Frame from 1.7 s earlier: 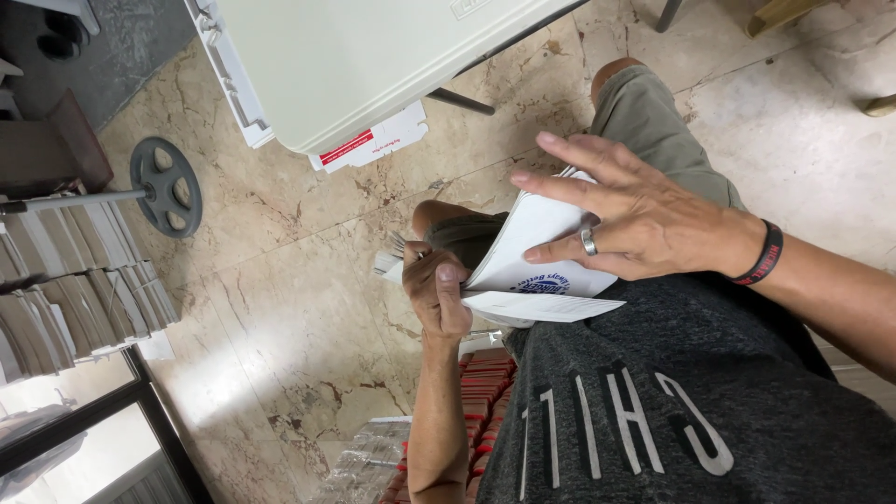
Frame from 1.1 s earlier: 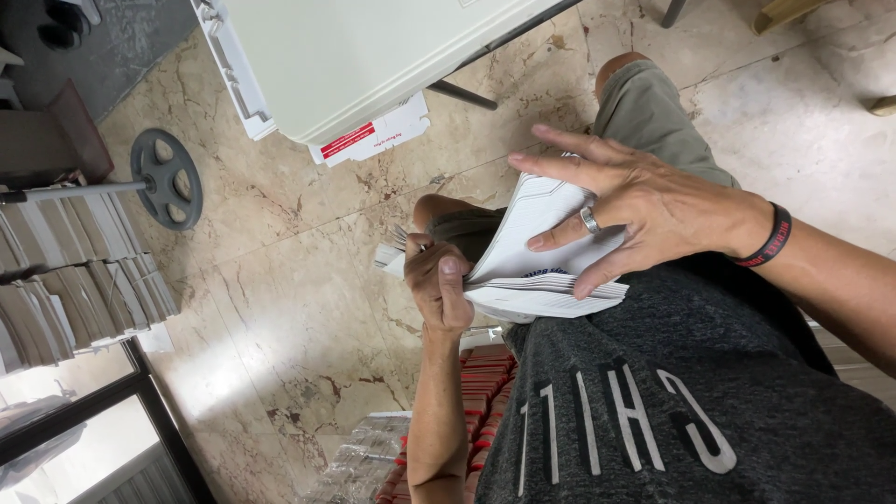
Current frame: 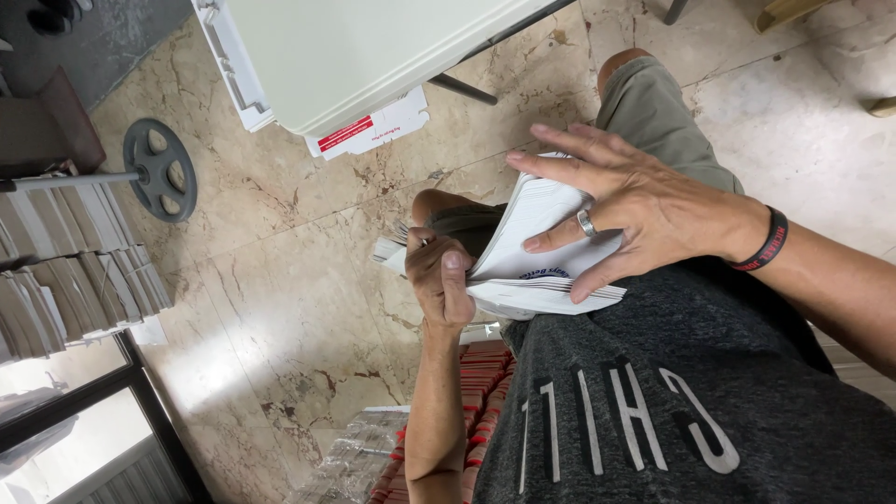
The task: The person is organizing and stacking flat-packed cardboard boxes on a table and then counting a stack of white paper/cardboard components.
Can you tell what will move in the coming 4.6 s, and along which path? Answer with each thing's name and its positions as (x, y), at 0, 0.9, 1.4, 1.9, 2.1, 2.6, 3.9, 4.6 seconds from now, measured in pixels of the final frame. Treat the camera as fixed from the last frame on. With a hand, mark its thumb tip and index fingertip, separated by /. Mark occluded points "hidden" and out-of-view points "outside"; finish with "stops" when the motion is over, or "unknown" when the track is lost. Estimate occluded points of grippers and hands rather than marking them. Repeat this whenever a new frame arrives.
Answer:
thick stack of white flat burger boxes: (518, 258) (513, 259) (511, 262) (509, 261) (509, 261) (505, 262) stops
right hand: (576, 301)/(534, 255) (568, 309)/(531, 263) (550, 258)/(516, 228) (561, 306)/(525, 265) (564, 301)/(528, 263) (550, 272)/(512, 263) (549, 316)/(512, 270) (545, 293)/(519, 274)

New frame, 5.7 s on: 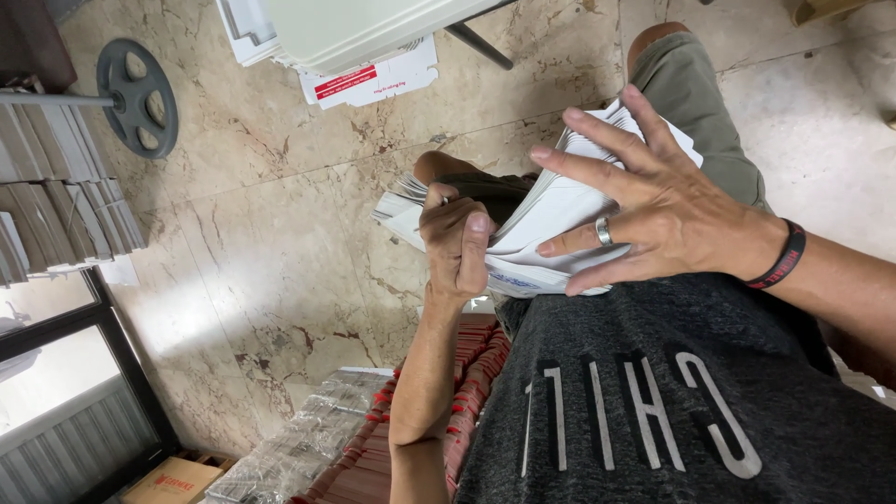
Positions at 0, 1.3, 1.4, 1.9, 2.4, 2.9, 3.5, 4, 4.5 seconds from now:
right hand: (559, 291)/(533, 247) (558, 293)/(527, 257) (560, 307)/(525, 256) (561, 288)/(529, 259) (559, 277)/(532, 260) (545, 267)/(534, 262) (549, 261)/(545, 246) (556, 300)/(527, 255) (564, 289)/(520, 259)

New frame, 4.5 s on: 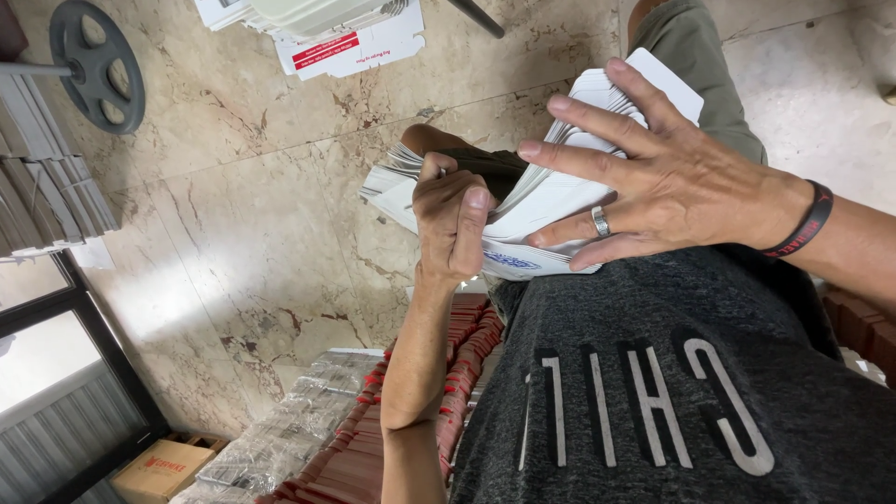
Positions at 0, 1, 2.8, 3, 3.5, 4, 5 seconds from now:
thick stack of white flat burger boxes: (526, 213) (516, 163) (576, 134) outside outside outside outside
left hand: (476, 190)/(490, 222) (642, 83)/(626, 18) (426, 158)/(418, 132) (200, 55)/(193, 20) outside unknown
right hand: (567, 271)/(523, 239) (657, 116)/(711, 45) (821, 84)/(851, 26) outside outside outside outside

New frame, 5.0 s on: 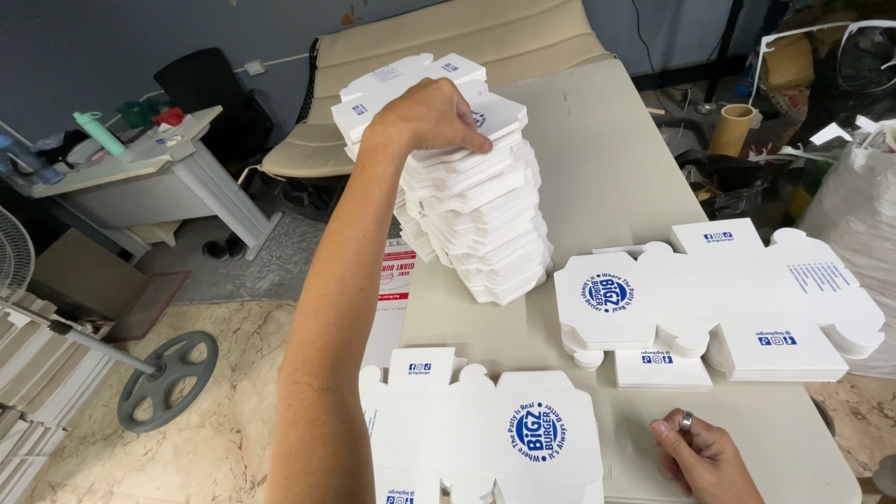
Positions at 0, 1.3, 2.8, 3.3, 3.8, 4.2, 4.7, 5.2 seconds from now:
thin stack of white flat burger boxes: (431, 101) (494, 152) outside outside outside outside outside outside
left hand: (487, 152)/(474, 145) (490, 195)/(452, 131) outside outside outside outside outside outside
right hand: (658, 424)/(673, 453) (592, 194)/(589, 190) outside outside outside outside outside outside

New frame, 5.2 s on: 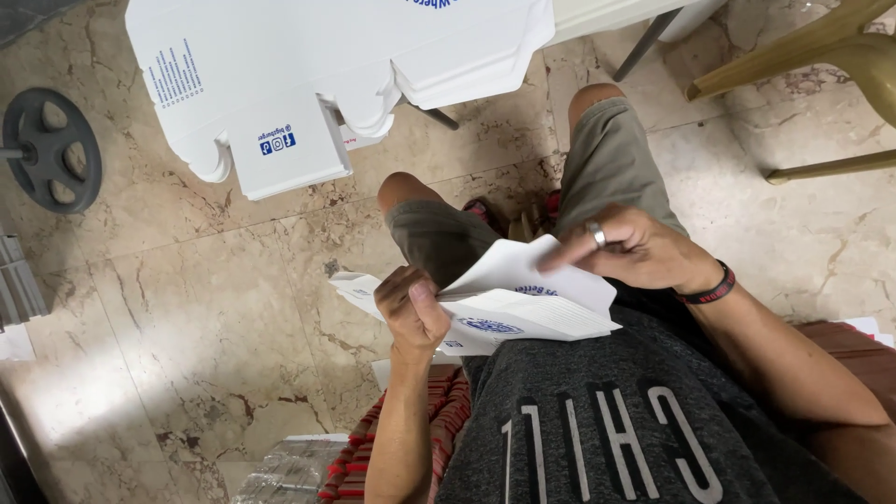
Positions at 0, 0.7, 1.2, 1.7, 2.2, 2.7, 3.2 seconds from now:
left hand: (415, 284)/(434, 310) (413, 317)/(433, 334) (420, 301)/(431, 325) (420, 307)/(432, 331) (416, 301)/(430, 325) (426, 299)/(435, 324) (424, 303)/(435, 326)
right hand: (572, 268)/(544, 268) (565, 347)/(545, 326) (577, 365)/(520, 305) (572, 341)/(523, 309) (566, 317)/(524, 293) (570, 364)/(514, 307) (562, 343)/(512, 307)

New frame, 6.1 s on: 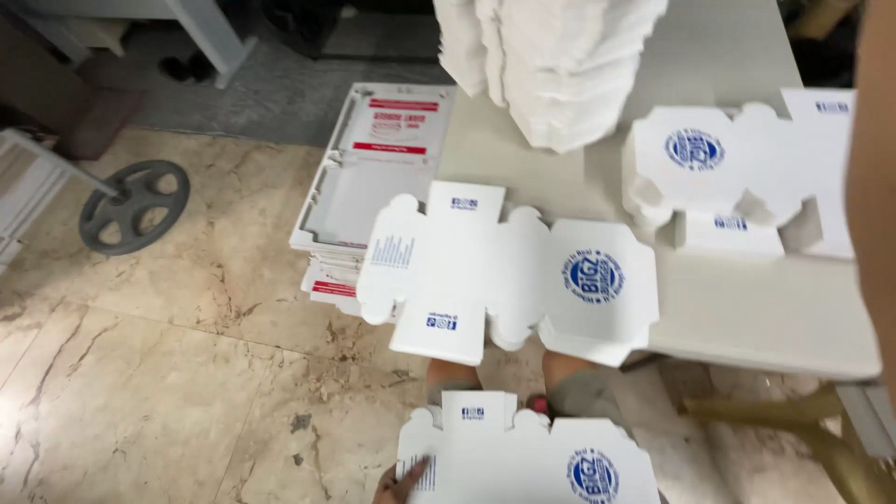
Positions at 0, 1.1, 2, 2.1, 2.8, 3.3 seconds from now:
thick stack of white flat burger boxes: (507, 276) hidden (561, 224) (583, 208) (615, 254) (602, 253)
thin stack of white flat burger boxes: (525, 462) (508, 273) (539, 264) (557, 245) (601, 281) (590, 276)
left hand: (426, 457)/(414, 467) (371, 243)/(359, 220) (393, 261)/(354, 238) (403, 252)/(366, 221) (457, 262)/(400, 190) (445, 270)/(400, 219)
right hand: (672, 54)/(689, 75) (649, 260)/(660, 233) (724, 258)/(729, 237) (755, 254)/(768, 228) (745, 298)/(741, 313) (759, 303)/(752, 287)

